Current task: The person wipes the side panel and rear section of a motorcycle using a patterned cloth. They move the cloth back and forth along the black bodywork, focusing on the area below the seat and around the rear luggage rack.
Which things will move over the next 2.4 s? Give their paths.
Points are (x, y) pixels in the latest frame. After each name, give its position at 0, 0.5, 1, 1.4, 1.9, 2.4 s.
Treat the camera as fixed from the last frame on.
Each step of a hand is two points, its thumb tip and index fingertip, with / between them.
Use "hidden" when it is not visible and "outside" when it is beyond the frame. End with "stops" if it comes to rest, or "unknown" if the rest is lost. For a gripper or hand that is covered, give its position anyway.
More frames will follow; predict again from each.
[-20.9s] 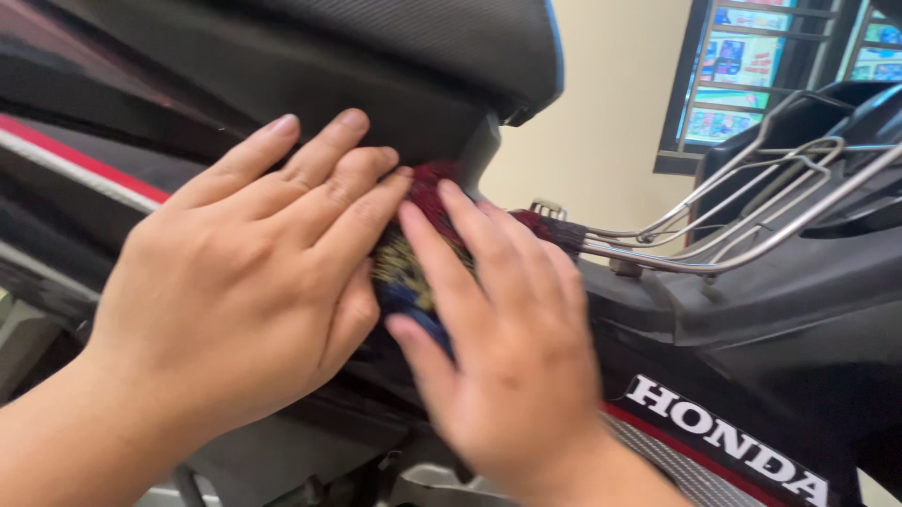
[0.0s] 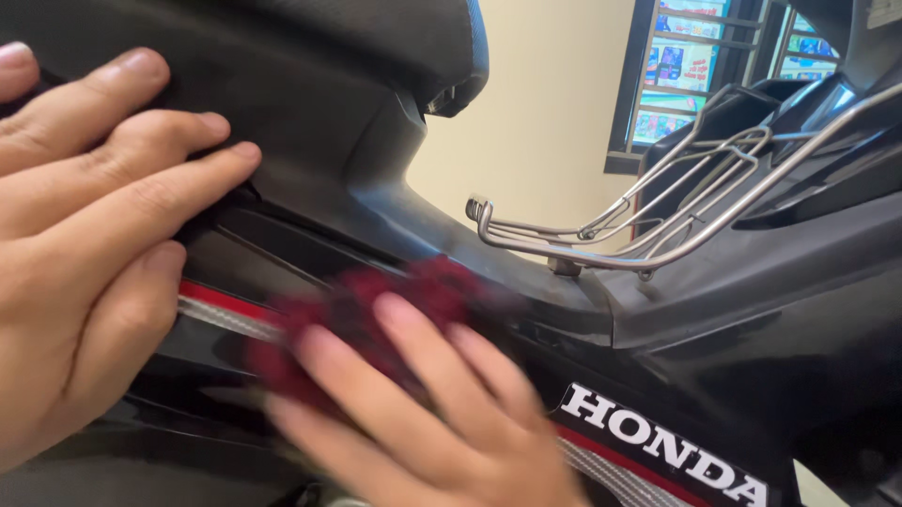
red, yellow and blue patterned cloth: (378, 352) (323, 302) (302, 264) (525, 374) (562, 399) (567, 413)
right hand: (319, 417)/(272, 399) (314, 362)/(236, 293) (226, 345)/(226, 228) (451, 430)/(454, 331) (494, 431)/(489, 355) (516, 453)/(483, 383)

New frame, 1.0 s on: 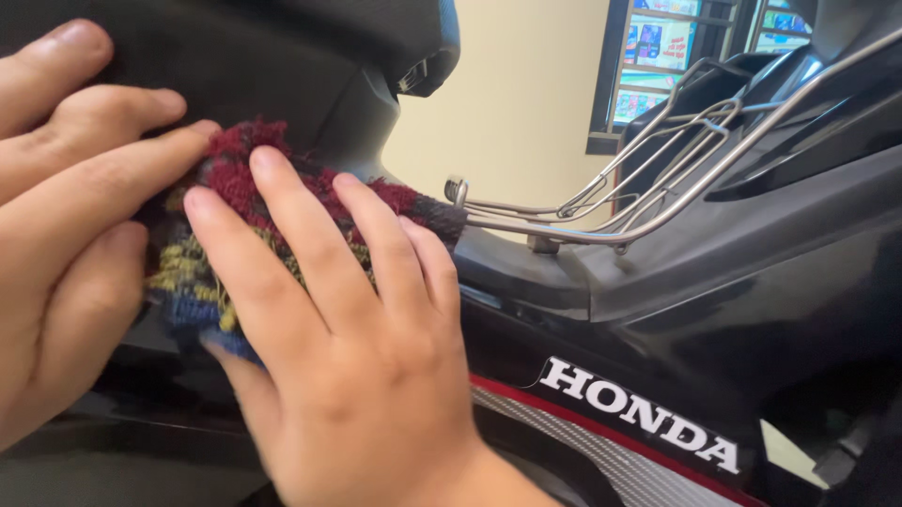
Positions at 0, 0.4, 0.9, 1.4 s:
red, yellow and blue patterned cloth: (285, 242) (508, 345) (543, 367) (548, 380)
right hand: (212, 323)/(206, 205) (438, 402)/(437, 305) (479, 401)/(472, 328) (501, 421)/(467, 355)

